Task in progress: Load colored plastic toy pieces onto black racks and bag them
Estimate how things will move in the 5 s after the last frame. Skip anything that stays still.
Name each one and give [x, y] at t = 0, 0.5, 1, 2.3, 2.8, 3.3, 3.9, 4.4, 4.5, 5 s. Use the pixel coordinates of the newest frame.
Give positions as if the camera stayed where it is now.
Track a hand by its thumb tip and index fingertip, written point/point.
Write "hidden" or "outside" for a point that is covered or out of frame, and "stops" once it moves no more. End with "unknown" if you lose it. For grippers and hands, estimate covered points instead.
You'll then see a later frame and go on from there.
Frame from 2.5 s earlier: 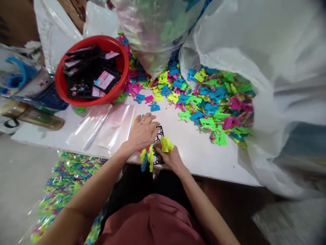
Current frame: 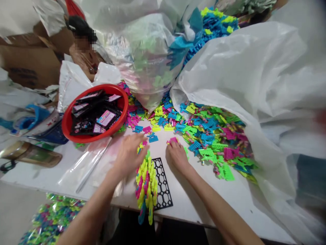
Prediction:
blue plastic toy piece: [153, 138] [153, 137] [150, 130] [190, 152] [182, 161] [182, 173] [178, 190] [184, 189] [182, 186] [174, 189]
pink plastic toy piece: [173, 142] [173, 151] stops
small red toy cap: hidden hidden hidden hidden hidden [191, 175] [187, 189] [195, 192] [192, 189] [191, 189]
left hand: [149, 145]/[149, 140] [153, 143]/[153, 135] [155, 133]/[151, 127] [198, 152]/[190, 145] [192, 171]/[184, 158] [187, 177]/[181, 155] [184, 196]/[188, 172] [189, 193]/[190, 174] [188, 192]/[188, 172] [176, 191]/[182, 172]
right hand: [172, 149]/[167, 146] [180, 166]/[173, 161] outside/[314, 190] outside [198, 168]/[195, 163] [195, 176]/[193, 171] [192, 192]/[189, 190] [199, 191]/[194, 189] [199, 189]/[193, 188] [188, 194]/[181, 192]

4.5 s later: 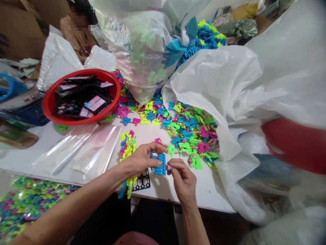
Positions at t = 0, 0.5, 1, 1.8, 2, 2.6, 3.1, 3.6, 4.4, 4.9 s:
black rack with colored toy pieces: [138, 175] [138, 175] [138, 175] [138, 175] [138, 175] [135, 168] [135, 167] [135, 170] [138, 176] [142, 175]
blue plastic toy piece: [160, 164] [154, 168] [155, 169] [155, 156] [150, 158] [140, 185] hidden hidden hidden hidden
green plastic toy piece: hidden [170, 151] [170, 151] [170, 151] [170, 151] [170, 151] [165, 156] [160, 161] [149, 147] hidden
left hand: [164, 167]/[167, 153] [155, 170]/[162, 156] [162, 168]/[161, 154] [156, 155]/[164, 146] [148, 145]/[151, 129] [145, 171]/[146, 162] [142, 178]/[144, 166] [142, 139]/[139, 140] [150, 142]/[147, 137] unknown
right hand: [173, 168]/[169, 167] [164, 172]/[159, 170] [171, 170]/[167, 169] [159, 162]/[158, 158] [150, 167]/[149, 166] [138, 185]/[134, 181] [167, 148]/[165, 147] [168, 168]/[170, 169] [144, 155]/[143, 151] [173, 132]/[174, 129]

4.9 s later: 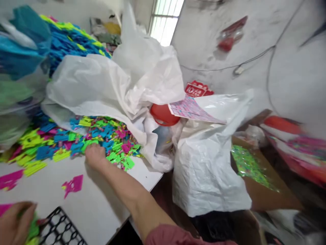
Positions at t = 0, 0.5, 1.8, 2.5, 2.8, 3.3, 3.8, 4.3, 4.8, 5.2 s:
pink plastic toy piece: [74, 185] [74, 185] [74, 185] [66, 189] [65, 184] [62, 186] [66, 172] [49, 200] [78, 195] [70, 206]
green plastic toy piece: [91, 144] hidden [69, 204] hidden hidden hidden hidden hidden hidden hidden
right hand: [88, 154]/[89, 150] [89, 160]/[96, 159] [55, 225]/[58, 223] [71, 195]/[68, 189] [76, 181]/[73, 182] [169, 145]/[166, 141] [159, 142]/[164, 148] [79, 191]/[83, 190] [96, 188]/[94, 183] [91, 196]/[93, 190]

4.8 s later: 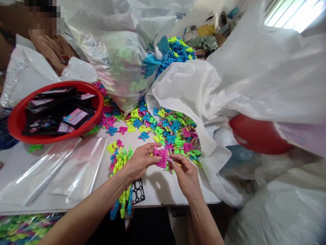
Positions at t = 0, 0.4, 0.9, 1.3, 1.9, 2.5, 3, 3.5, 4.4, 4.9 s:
black rack with colored toy pieces: [130, 184] [130, 184] [130, 184] [130, 184] [128, 183] [128, 180] [127, 183] [128, 183] [124, 179] [124, 178]
pink plastic toy piece: [161, 158] [157, 161] [154, 163] [151, 160] [139, 174] hidden hidden hidden hidden hidden
blue plastic toy piece: [162, 158] [162, 158] [162, 158] [162, 158] [162, 158] hidden hidden [148, 168] [132, 167] [132, 175]
left hand: [166, 159]/[161, 146] [161, 160]/[153, 154] [161, 162]/[153, 156] [156, 158]/[151, 154] [143, 161]/[143, 147] [136, 163]/[141, 157] [136, 166]/[139, 162] [135, 165]/[137, 163] [137, 166]/[134, 161] [138, 166]/[134, 162]
right hand: [171, 162]/[169, 157] [169, 164]/[168, 162] [166, 167]/[166, 167] [162, 166]/[157, 162] [136, 175]/[134, 173] [156, 154]/[155, 152] [154, 164]/[150, 163] [150, 178]/[152, 178] [134, 178]/[132, 176] [133, 178]/[131, 174]

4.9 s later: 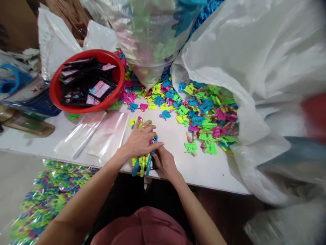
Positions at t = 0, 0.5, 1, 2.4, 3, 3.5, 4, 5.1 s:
green plastic toy piece: [191, 147] [191, 147] [172, 143] hidden hidden hidden hidden hidden
blue plastic toy piece: [165, 115] [165, 115] [165, 115] [165, 115] [172, 156] [150, 156] hidden hidden
left hand: [162, 144]/[157, 139] [157, 140]/[155, 141] [161, 140]/[162, 137] [160, 145]/[156, 142] [160, 145]/[156, 141] [158, 143]/[154, 140] [161, 155]/[160, 149] [157, 127]/[155, 131]
right hand: [154, 154]/[153, 150] [189, 140]/[181, 139] [171, 154]/[170, 151] [176, 116]/[173, 115] [160, 158]/[161, 159] [153, 164]/[150, 161] [187, 110]/[183, 111] [164, 120]/[161, 118]

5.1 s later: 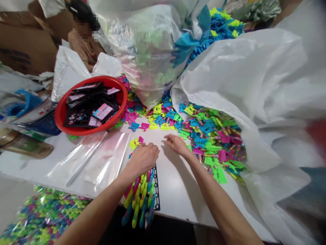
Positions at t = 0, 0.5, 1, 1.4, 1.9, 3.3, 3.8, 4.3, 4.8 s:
blue plastic toy piece: hidden [166, 149] [169, 164] [153, 157] hidden hidden hidden hidden hidden
pink plastic toy piece: hidden hidden hidden hidden hidden hidden [212, 161] [199, 164] [199, 164]
left hand: [157, 152]/[155, 156] [157, 153]/[154, 157] [162, 152]/[154, 155] [162, 155]/[157, 151] [161, 153]/[155, 154] [164, 162]/[158, 155] [160, 174]/[160, 171] [159, 171]/[158, 172] [155, 167]/[153, 166]
right hand: [164, 142]/[161, 139] [175, 156]/[173, 154] [158, 166]/[159, 168] [156, 169]/[153, 165] [184, 163]/[185, 160] [221, 158]/[217, 158] [204, 178]/[195, 172] [210, 158]/[206, 149] [208, 159]/[208, 157]

